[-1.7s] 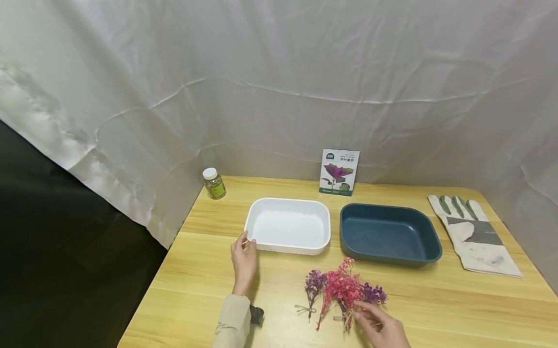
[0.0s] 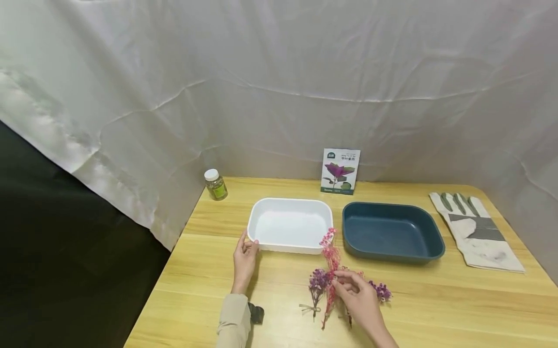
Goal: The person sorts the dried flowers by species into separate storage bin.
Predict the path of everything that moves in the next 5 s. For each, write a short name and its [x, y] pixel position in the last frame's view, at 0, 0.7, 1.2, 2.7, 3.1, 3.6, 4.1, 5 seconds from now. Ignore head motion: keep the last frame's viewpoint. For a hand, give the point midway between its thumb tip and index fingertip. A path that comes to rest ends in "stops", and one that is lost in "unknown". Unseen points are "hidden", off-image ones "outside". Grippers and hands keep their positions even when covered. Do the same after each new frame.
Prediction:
slender pink dried flower sprig: [330, 252] [318, 226] [310, 216] [297, 224] stops
right hand: [334, 277] [321, 247] [312, 233] [319, 239] [335, 258] [334, 304] [332, 315] [328, 308]

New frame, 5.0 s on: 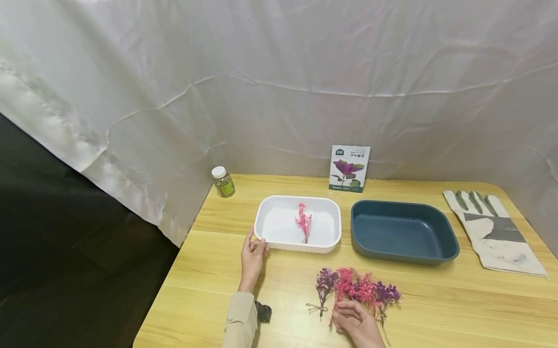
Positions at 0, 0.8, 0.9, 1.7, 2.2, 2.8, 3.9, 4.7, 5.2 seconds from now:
bright pink dried flower sprig: [344, 287] [346, 283] [345, 279] [330, 243] [325, 228] [319, 211] [288, 219] stops
right hand: [335, 308] [340, 311] [338, 306] [324, 265] [320, 247] [316, 228] [321, 233] [354, 265] [370, 282]

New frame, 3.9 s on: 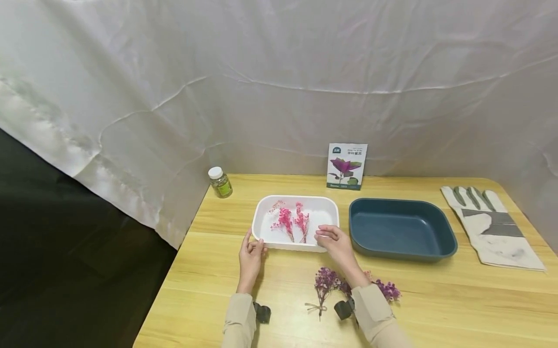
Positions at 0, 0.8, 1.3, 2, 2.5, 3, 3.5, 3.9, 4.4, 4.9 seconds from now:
pink dried flower bundle: [366, 292] [366, 292] [366, 292] [366, 292] [366, 292] [369, 293] [375, 291] [366, 282] [347, 262] [330, 241]
right hand: [319, 232] [352, 263] [369, 280] [374, 322] [364, 319] [365, 316] [369, 317] [364, 305] [346, 282] [331, 260]

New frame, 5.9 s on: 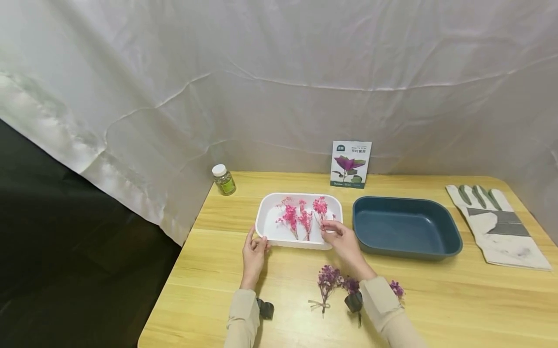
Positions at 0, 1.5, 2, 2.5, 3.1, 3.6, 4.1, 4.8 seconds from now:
pink dried flower bundle: [321, 212] [309, 220] stops
left hand: [261, 231] [261, 232] [261, 232] [261, 231] [261, 232] [279, 245] [307, 280] [329, 298]
right hand: [323, 227] [330, 230] [373, 236] [438, 243] [456, 247] stops

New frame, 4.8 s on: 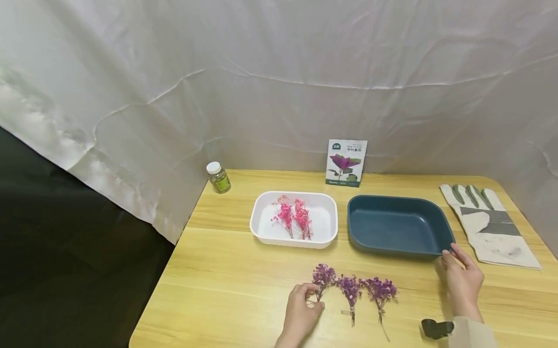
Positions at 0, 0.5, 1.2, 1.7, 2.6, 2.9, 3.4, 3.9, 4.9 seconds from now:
purple dried flower bundle: [323, 280] [320, 281] [320, 273] [335, 257] [364, 233] [366, 225] [367, 221] [376, 229] [376, 229]
left hand: [323, 297] [316, 293] [320, 289] [335, 272] [363, 246] [366, 240] [368, 230] [366, 233] [352, 270]

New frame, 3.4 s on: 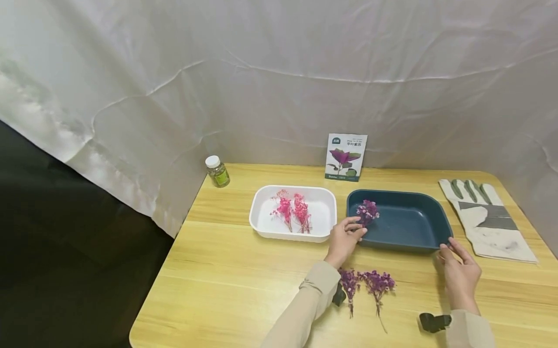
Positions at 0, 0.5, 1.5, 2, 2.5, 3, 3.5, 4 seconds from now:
purple dried flower bundle: [366, 215] [375, 223] stops
purple dried flower bundle: [350, 285] [350, 285] [350, 285] [350, 285] [349, 284] [348, 283] [340, 274] [346, 264]
left hand: [366, 223] [365, 226] [350, 263] [352, 286] [361, 301] [353, 300] [345, 288] [351, 278]

